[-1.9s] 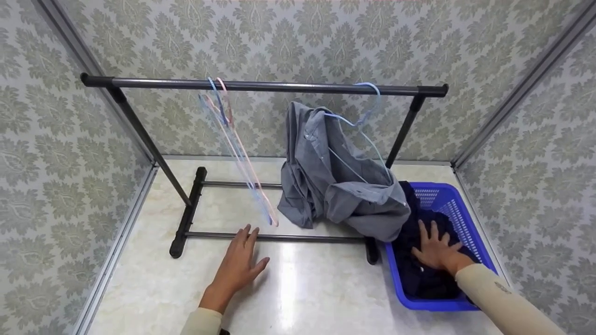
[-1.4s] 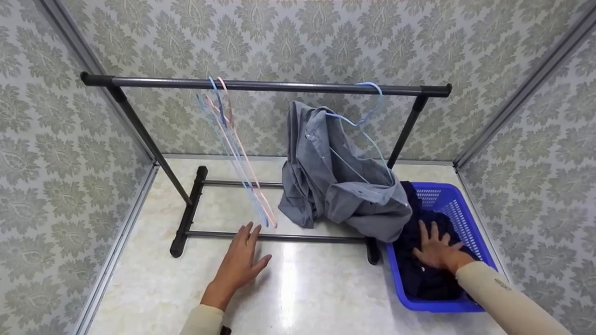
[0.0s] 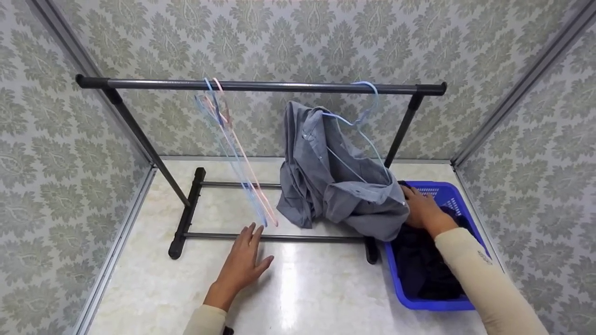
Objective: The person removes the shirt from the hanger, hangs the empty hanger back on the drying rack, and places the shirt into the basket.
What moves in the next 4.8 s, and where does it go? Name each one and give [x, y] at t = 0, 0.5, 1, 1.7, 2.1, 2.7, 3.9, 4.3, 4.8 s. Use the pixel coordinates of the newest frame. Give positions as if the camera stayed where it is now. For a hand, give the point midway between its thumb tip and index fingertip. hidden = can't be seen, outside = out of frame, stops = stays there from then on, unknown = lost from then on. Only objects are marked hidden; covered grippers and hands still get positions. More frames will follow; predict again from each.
left hand: [263, 240] [267, 238] [270, 235] [250, 227] [227, 209] [239, 182] [312, 109] [318, 108] [312, 116]

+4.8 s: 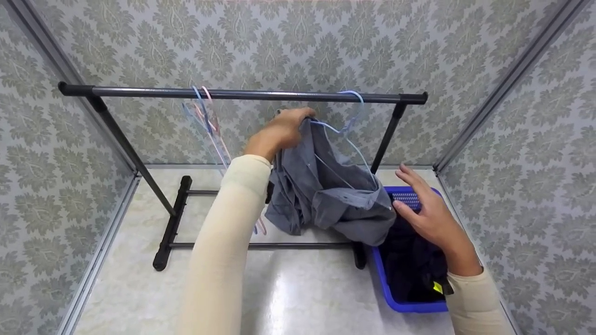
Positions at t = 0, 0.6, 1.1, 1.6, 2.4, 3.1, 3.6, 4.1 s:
gray button-up shirt: [324, 186] [322, 188] [323, 185] [325, 181] [330, 181] [332, 186] [331, 193] [329, 204]
light blue wire hanger: [340, 149] [338, 150] [341, 149] [341, 149] [355, 146] [359, 144] [352, 150] [340, 165]
left hand: [299, 123] [296, 127] [296, 124] [294, 127] [300, 123] [297, 125] [292, 135] [294, 147]
right hand: [390, 186] [385, 183] [378, 178] [379, 186] [401, 182] [412, 174] [415, 177] [404, 185]

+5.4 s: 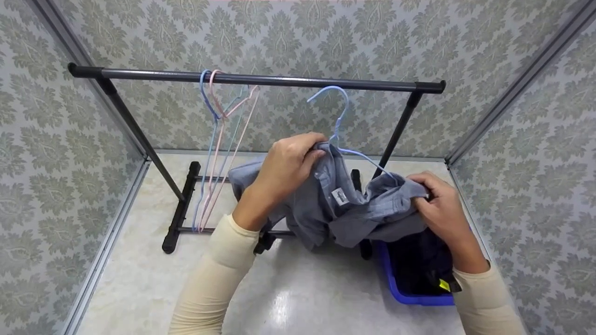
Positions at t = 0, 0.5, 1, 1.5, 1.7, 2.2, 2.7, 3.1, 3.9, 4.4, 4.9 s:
light blue wire hanger: [332, 166] [323, 165] [320, 166] [315, 164] [313, 163] [307, 163] [303, 165] [302, 163] [310, 162] stops
left hand: [321, 145] [311, 145] [307, 146] [302, 145] [299, 145] [294, 145] [290, 147] [290, 144] [300, 143] stops
right hand: [402, 184] [397, 180] [395, 180] [407, 182] [410, 183] [409, 184] [404, 187] [399, 192] [385, 193] [388, 186] [371, 184]

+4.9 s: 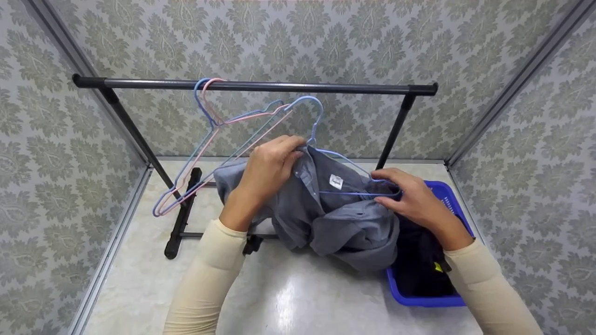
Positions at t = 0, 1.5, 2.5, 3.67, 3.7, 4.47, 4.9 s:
gray button-up shirt: [318, 208] [317, 215] [306, 222] [298, 231] stops
light blue wire hanger: [311, 165] [320, 171] [345, 175] [360, 178] [360, 178] [359, 172] [357, 170]
left hand: [299, 147] [290, 153] [267, 165] [257, 209] [257, 210] [268, 182] [258, 144]
right hand: [368, 186] [375, 197] [399, 201] [414, 205] [414, 205] [414, 201] [411, 200]

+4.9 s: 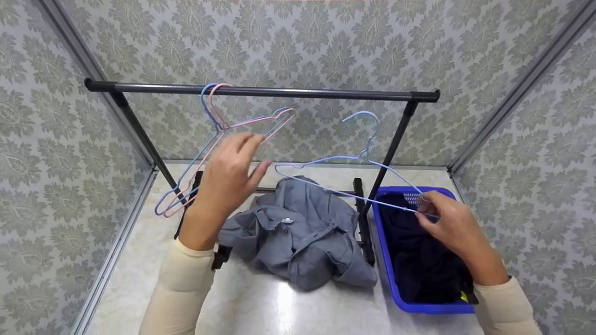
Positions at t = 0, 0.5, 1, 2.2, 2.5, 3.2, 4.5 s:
light blue wire hanger: [359, 175] [354, 170] [353, 159] [325, 147] [313, 150] [303, 151] [280, 161]
left hand: [263, 147] [251, 106] [263, 93] stops
right hand: [413, 206] [406, 202] [407, 194] [376, 183] [365, 183] [344, 190] [315, 219]

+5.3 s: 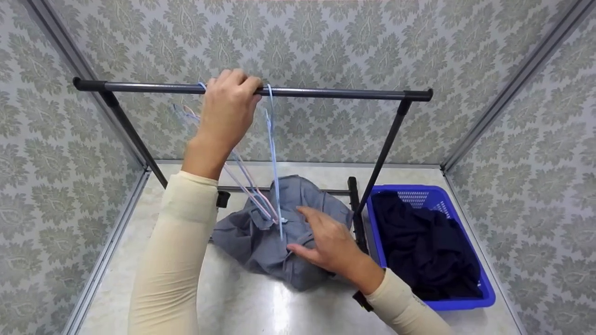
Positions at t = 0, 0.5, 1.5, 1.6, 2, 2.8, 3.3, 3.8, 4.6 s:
left hand: [257, 89] [257, 89] [226, 109] [214, 118] [170, 149] [173, 199] [224, 206] [250, 208] [272, 216]
right hand: [287, 225] [274, 230] [321, 214] [328, 211] [348, 207] [346, 216] [334, 216] [327, 221] [320, 216]

